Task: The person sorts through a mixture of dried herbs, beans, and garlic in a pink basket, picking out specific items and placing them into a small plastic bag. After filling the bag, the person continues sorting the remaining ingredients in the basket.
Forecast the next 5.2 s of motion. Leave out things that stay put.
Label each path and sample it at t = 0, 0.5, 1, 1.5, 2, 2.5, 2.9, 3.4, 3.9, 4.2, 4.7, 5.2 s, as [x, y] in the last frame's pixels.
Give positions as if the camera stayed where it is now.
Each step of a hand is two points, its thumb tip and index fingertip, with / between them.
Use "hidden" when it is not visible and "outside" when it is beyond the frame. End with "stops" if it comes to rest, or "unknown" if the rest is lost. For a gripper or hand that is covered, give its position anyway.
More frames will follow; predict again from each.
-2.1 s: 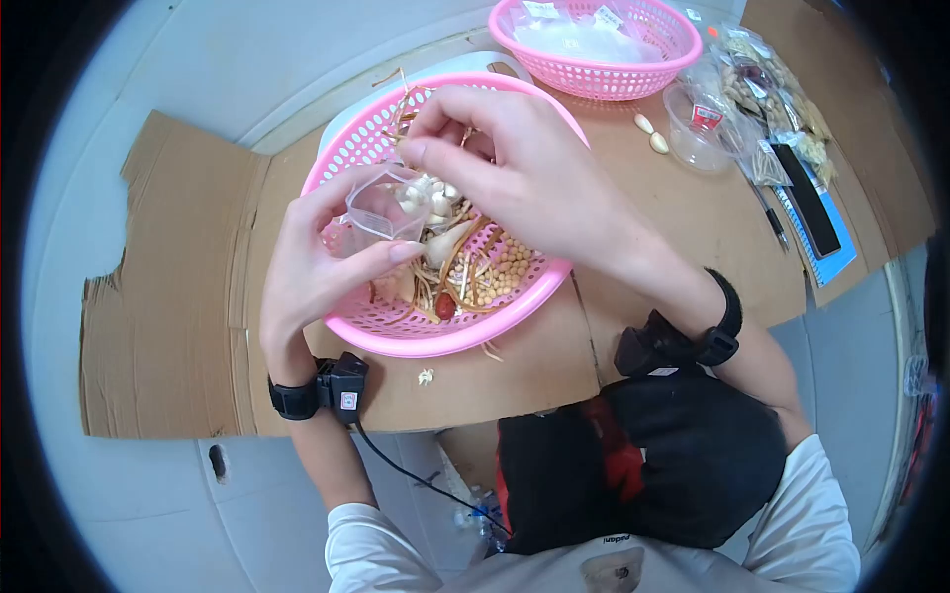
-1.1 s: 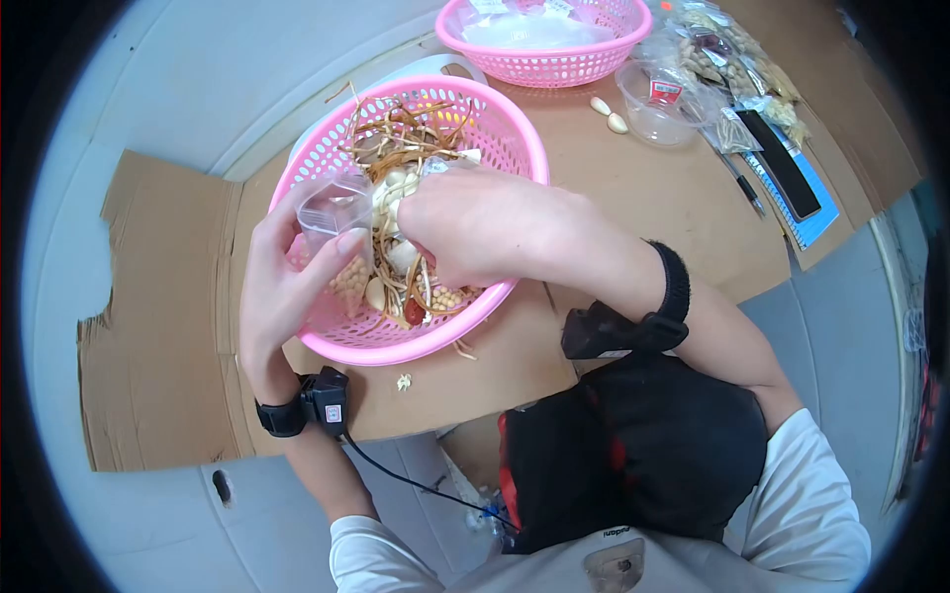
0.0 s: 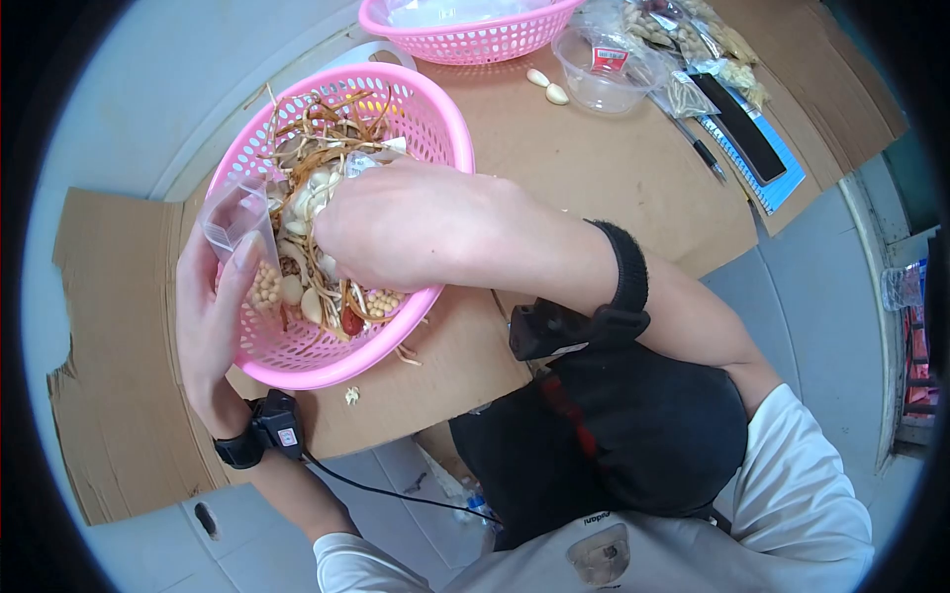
left hand: [255, 241]/[247, 184] [256, 242]/[247, 188] [252, 242]/[244, 189] [257, 240]/[248, 189] [269, 235]/[253, 186] [284, 249]/[260, 192] [274, 237]/[256, 190] [268, 231]/[250, 183] [272, 235]/[254, 186] stops
right hand: [365, 263]/[377, 250] [340, 262]/[368, 246] [351, 249]/[365, 236] [362, 246]/[359, 237] [312, 176]/[304, 160] [311, 212]/[278, 216] [310, 178]/[300, 168] [394, 228]/[395, 222] [384, 237]/[395, 225] [385, 232]/[393, 226] [377, 232]/[379, 226] [368, 239]/[374, 229]

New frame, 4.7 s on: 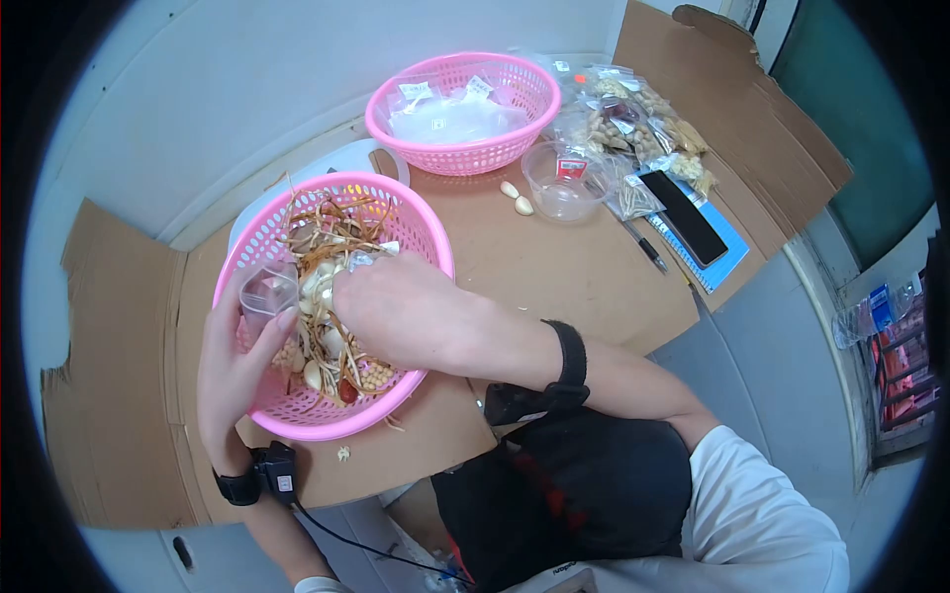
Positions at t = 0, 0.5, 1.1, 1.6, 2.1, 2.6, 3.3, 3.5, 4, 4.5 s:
small clear plastic zip bag: [270, 305] [269, 306] [267, 314] [269, 303] [282, 309] [290, 309] stops
left hand: [291, 312]/[277, 267] [286, 315]/[271, 269] [279, 328]/[258, 275] [283, 313]/[262, 269] [303, 335]/[280, 278] [313, 347]/[284, 292] [315, 350]/[280, 279] [313, 346]/[281, 281] [308, 344]/[278, 285] [308, 345]/[281, 290]
right hand: [374, 319]/[376, 314] [368, 325]/[372, 317] [361, 335]/[367, 326] [348, 310]/[349, 304] [298, 283]/[291, 262] [289, 309]/[239, 262] [396, 328]/[388, 313] [384, 336]/[383, 322] [355, 312]/[353, 306] [332, 289]/[330, 280]

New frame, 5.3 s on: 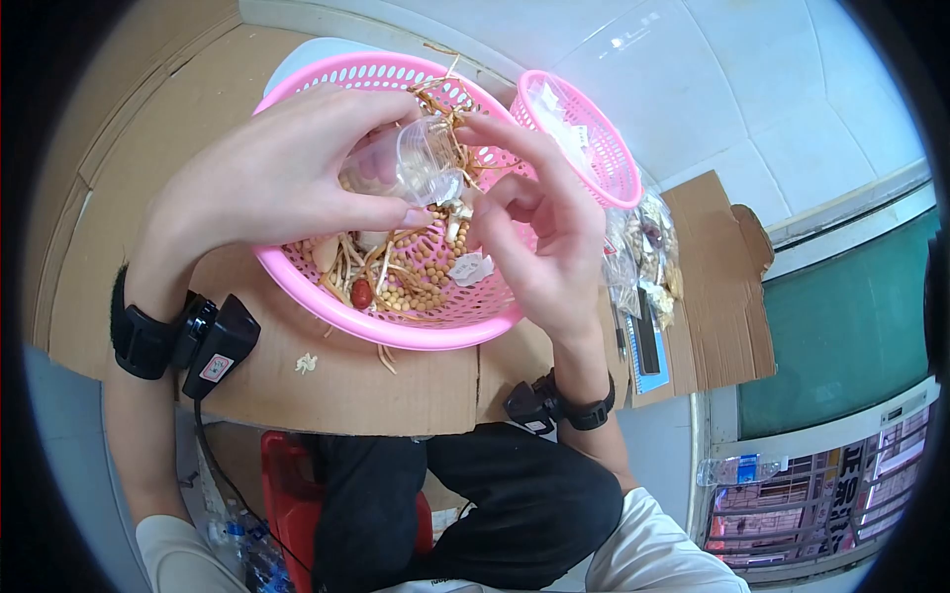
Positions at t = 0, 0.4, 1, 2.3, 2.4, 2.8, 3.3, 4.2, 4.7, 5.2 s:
left hand: [398, 216]/[400, 140] [384, 213]/[399, 138] [387, 213]/[406, 141] [381, 216]/[403, 139] [382, 215]/[404, 138] [380, 216]/[403, 142] [384, 212]/[404, 138] [385, 213]/[399, 122] [382, 215]/[397, 130] [381, 209]/[406, 117]
right hand: [484, 206]/[475, 130] [455, 216]/[452, 203] [437, 265]/[427, 253] [430, 262]/[434, 252] [430, 262]/[434, 252] [435, 262]/[436, 251] [431, 250]/[432, 228] [481, 190]/[481, 141] [480, 201]/[468, 146] [443, 261]/[428, 243]

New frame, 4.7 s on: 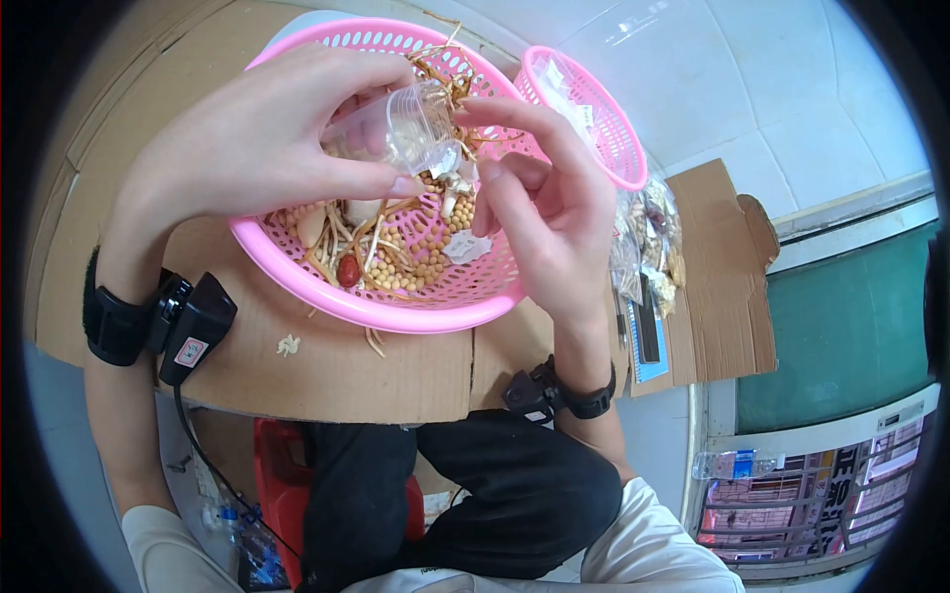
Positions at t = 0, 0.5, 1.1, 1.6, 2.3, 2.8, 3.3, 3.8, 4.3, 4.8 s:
left hand: [371, 186]/[391, 97] [370, 179]/[401, 82] [366, 180]/[400, 113] [370, 186]/[400, 112] [364, 183]/[399, 100] [367, 183]/[399, 81] [365, 184]/[393, 101] [371, 188]/[407, 87] [387, 174]/[401, 107] [409, 142]/[421, 73]
right hand: [479, 171]/[467, 111] [437, 237]/[422, 218] [426, 261]/[414, 242] [417, 236]/[421, 223] [433, 210]/[440, 202] [440, 179]/[448, 179] [479, 153]/[467, 141] [497, 185]/[459, 114] [490, 167]/[491, 153] [438, 254]/[422, 251]

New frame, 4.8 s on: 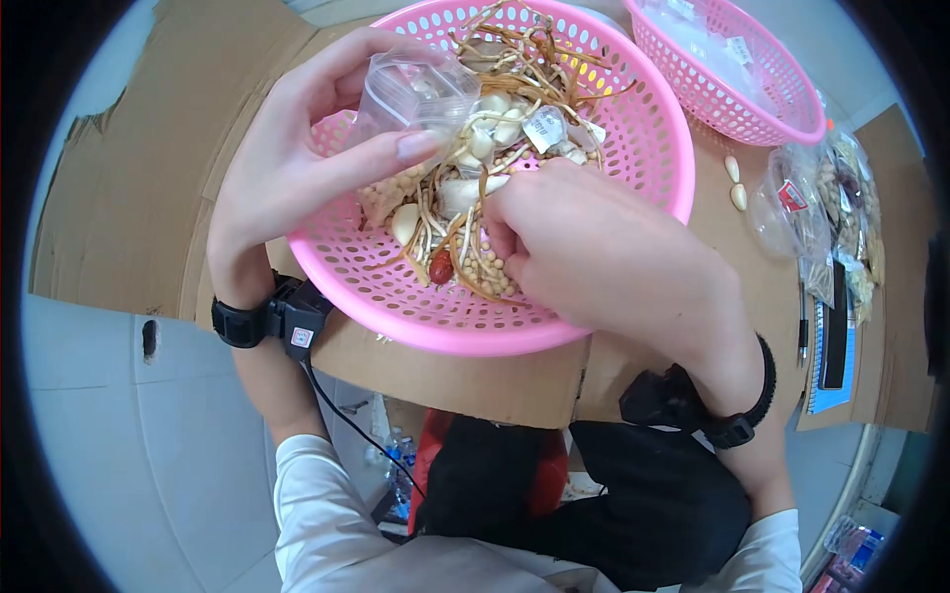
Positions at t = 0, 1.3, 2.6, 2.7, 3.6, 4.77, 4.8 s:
small clear plastic zip bag: [408, 116] [415, 141] [403, 109] [414, 108] [412, 98] stops
left hand: [427, 139]/[439, 56] [437, 191]/[451, 83] [412, 142]/[422, 71] [420, 113]/[431, 56] [435, 107]/[456, 63] [412, 110]/[439, 60] [413, 110]/[439, 60]
right hand: [528, 246]/[516, 242] [524, 136]/[478, 109] [620, 112]/[580, 40] [695, 88]/[624, 12] unknown

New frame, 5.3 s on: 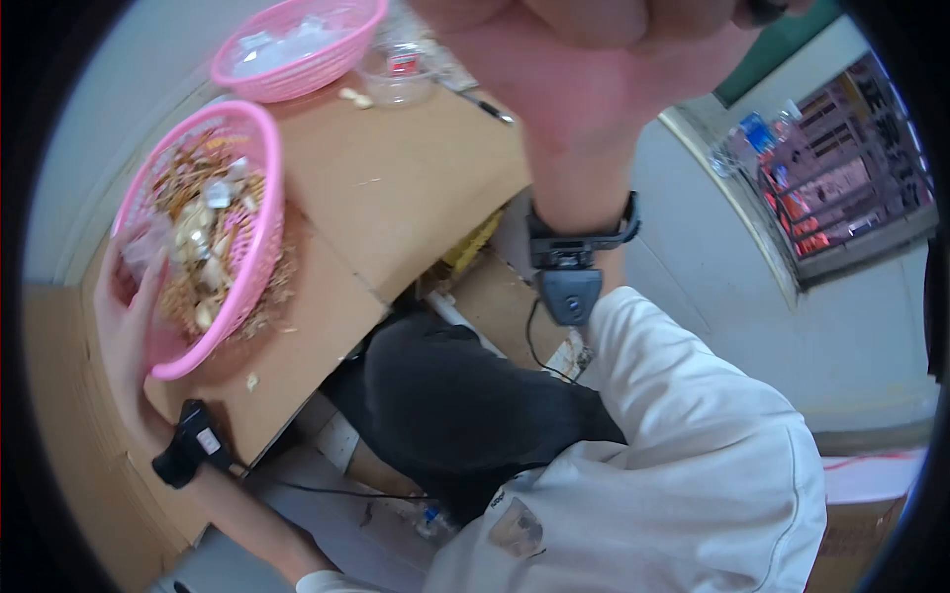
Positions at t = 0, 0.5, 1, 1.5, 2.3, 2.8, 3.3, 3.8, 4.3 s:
small clear plastic zip bag: [148, 252] [155, 267] [145, 226] [138, 234] [141, 230] [142, 240] [142, 253] [126, 236] [120, 232]
left hand: [153, 261]/[146, 226] [160, 251]/[144, 223] [149, 226]/[149, 181] [137, 229]/[132, 192] [170, 240]/[131, 193] [180, 253]/[135, 201] [183, 259]/[137, 204] [165, 230]/[123, 211] [158, 231]/[123, 223]

